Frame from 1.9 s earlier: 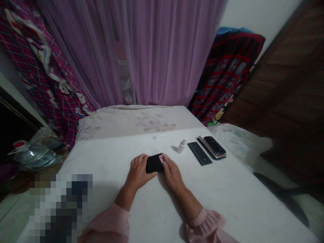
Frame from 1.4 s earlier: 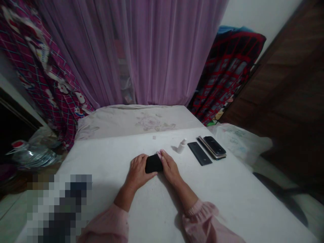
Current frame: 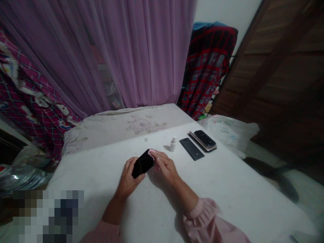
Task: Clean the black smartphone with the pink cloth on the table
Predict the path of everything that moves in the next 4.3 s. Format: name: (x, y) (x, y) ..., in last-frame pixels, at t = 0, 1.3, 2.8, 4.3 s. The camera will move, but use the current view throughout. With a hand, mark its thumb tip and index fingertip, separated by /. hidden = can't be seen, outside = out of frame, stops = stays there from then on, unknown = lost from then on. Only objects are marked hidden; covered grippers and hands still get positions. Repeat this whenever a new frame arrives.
pink cloth: (152, 155) (152, 164) (154, 158) (166, 163)
left hand: (142, 172)/(139, 159) (140, 170)/(137, 159) (142, 171)/(142, 158) (138, 179)/(138, 166)
right hand: (157, 159)/(148, 153) (157, 164)/(147, 157) (158, 159)/(150, 155) (169, 165)/(166, 160)

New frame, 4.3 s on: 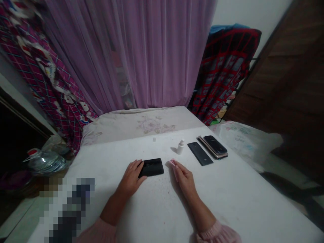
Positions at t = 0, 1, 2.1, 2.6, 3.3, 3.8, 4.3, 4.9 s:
black smartphone: (150, 167) (149, 171) (154, 173) (146, 170) (150, 176) (155, 172) (154, 168) (149, 164)
pink cloth: (172, 163) (154, 163) (172, 172) (174, 174) stops
left hand: (144, 175)/(145, 163) (146, 175)/(143, 161) (148, 175)/(146, 165) (147, 169)/(142, 158) (145, 185)/(158, 173) (160, 189)/(163, 169) (163, 182)/(163, 163) (160, 174)/(158, 158)
right hand: (175, 165)/(172, 160) (155, 163)/(150, 162) (174, 167)/(173, 162) (177, 169)/(175, 163) (176, 170)/(174, 164) (177, 169)/(175, 163) stops

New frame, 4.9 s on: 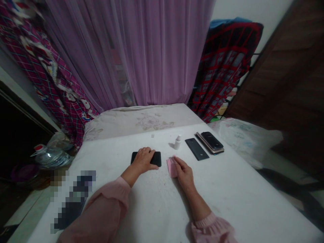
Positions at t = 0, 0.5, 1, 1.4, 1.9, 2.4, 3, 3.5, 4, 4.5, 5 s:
black smartphone: (147, 159) (144, 157) (144, 158) (151, 154) (152, 150) (151, 150) (151, 152) (150, 152) (149, 152) (143, 150) (143, 152)
pink cloth: (172, 167) (171, 166) (170, 166) (160, 146) (159, 144) (155, 144) (155, 142) (153, 143) (153, 145) (158, 150) (154, 153)
left hand: (157, 168)/(155, 153) (155, 166)/(153, 150) (154, 166)/(154, 152) (156, 159)/(158, 145) (156, 153)/(154, 140) (155, 152)/(150, 139) (154, 153)/(151, 141) (154, 153)/(149, 141) (154, 153)/(146, 140) (148, 148)/(135, 136) (147, 149)/(139, 140)
right hand: (175, 162)/(173, 157) (175, 162)/(173, 157) (173, 161)/(171, 156) (162, 154)/(159, 144) (161, 155)/(156, 144) (159, 155)/(153, 143) (158, 155)/(152, 142) (157, 155)/(150, 143) (157, 157)/(150, 146) (163, 156)/(160, 145) (155, 162)/(152, 150)

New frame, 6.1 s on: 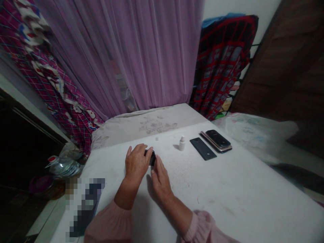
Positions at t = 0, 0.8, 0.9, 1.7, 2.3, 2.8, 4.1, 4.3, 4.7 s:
black smartphone: (150, 158) (147, 157) (147, 157) (148, 163) stops
pink cloth: (154, 164) (151, 160) (153, 166) (160, 159) (159, 156) (161, 156) (163, 162) (156, 160) (153, 158)
left hand: (150, 148)/(149, 146) (148, 147)/(146, 148) (148, 147)/(145, 148) (132, 158)/(137, 159) (154, 167)/(151, 156) (150, 166)/(150, 155) (147, 167)/(143, 161) (150, 166)/(148, 164) (149, 164)/(147, 164)
right hand: (153, 170)/(156, 155) (149, 170)/(152, 153) (151, 172)/(152, 157) (162, 162)/(157, 157) (162, 162)/(158, 154) (161, 165)/(161, 153) (166, 164)/(164, 154) (158, 163)/(154, 153) (157, 165)/(151, 153)

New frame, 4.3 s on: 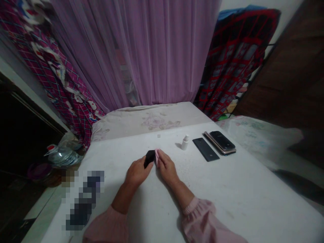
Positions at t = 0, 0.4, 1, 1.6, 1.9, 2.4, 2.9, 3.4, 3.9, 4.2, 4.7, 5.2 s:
black smartphone: (149, 159) (148, 158) (154, 160) (156, 172) (153, 173) (151, 170) (150, 167) (149, 166) (149, 167) (152, 166) (158, 168) (153, 166)
pink cloth: (157, 157) (155, 154) (165, 156) (165, 156) (168, 159) (167, 161) (156, 155) (158, 161) (152, 159) (168, 171) (177, 159) (176, 157)
left hand: (151, 162)/(149, 161) (150, 161)/(148, 160) (157, 167)/(149, 158) (155, 164)/(164, 163) (150, 166)/(159, 164) (143, 176)/(151, 162) (142, 174)/(148, 157) (145, 172)/(147, 155) (143, 173)/(147, 155) (144, 173)/(149, 156) (149, 165)/(158, 161) (167, 178)/(162, 175)
right hand: (160, 160)/(156, 150) (159, 162)/(153, 150) (170, 160)/(168, 149) (167, 163)/(166, 155) (177, 162)/(175, 161) (173, 164)/(170, 161) (160, 155)/(157, 153) (157, 159)/(156, 161) (152, 157)/(151, 161) (171, 167)/(169, 173) (179, 157)/(178, 158) (180, 160)/(177, 155)

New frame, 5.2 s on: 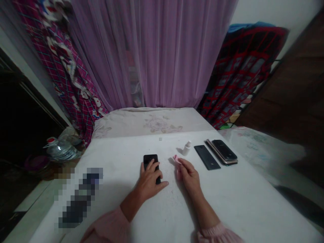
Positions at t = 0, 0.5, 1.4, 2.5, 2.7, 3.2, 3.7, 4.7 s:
black smartphone: (152, 169) (144, 171) (150, 172) (150, 171) stops
pink cloth: (177, 163) (172, 164) (146, 165) (146, 166) (161, 165) (161, 170) (161, 160) (157, 163)
left hand: (166, 183)/(161, 179) (141, 183)/(135, 166) (145, 182)/(143, 165) (144, 180)/(141, 163) (144, 179)/(142, 162) (144, 179)/(142, 162) (141, 177)/(139, 161) (140, 181)/(139, 163)
right hand: (180, 166)/(177, 160) (177, 173)/(171, 163) (149, 176)/(145, 165) (147, 176)/(147, 165) (159, 175)/(160, 164) (160, 183)/(160, 169) (161, 169)/(161, 159) (157, 171)/(155, 162)

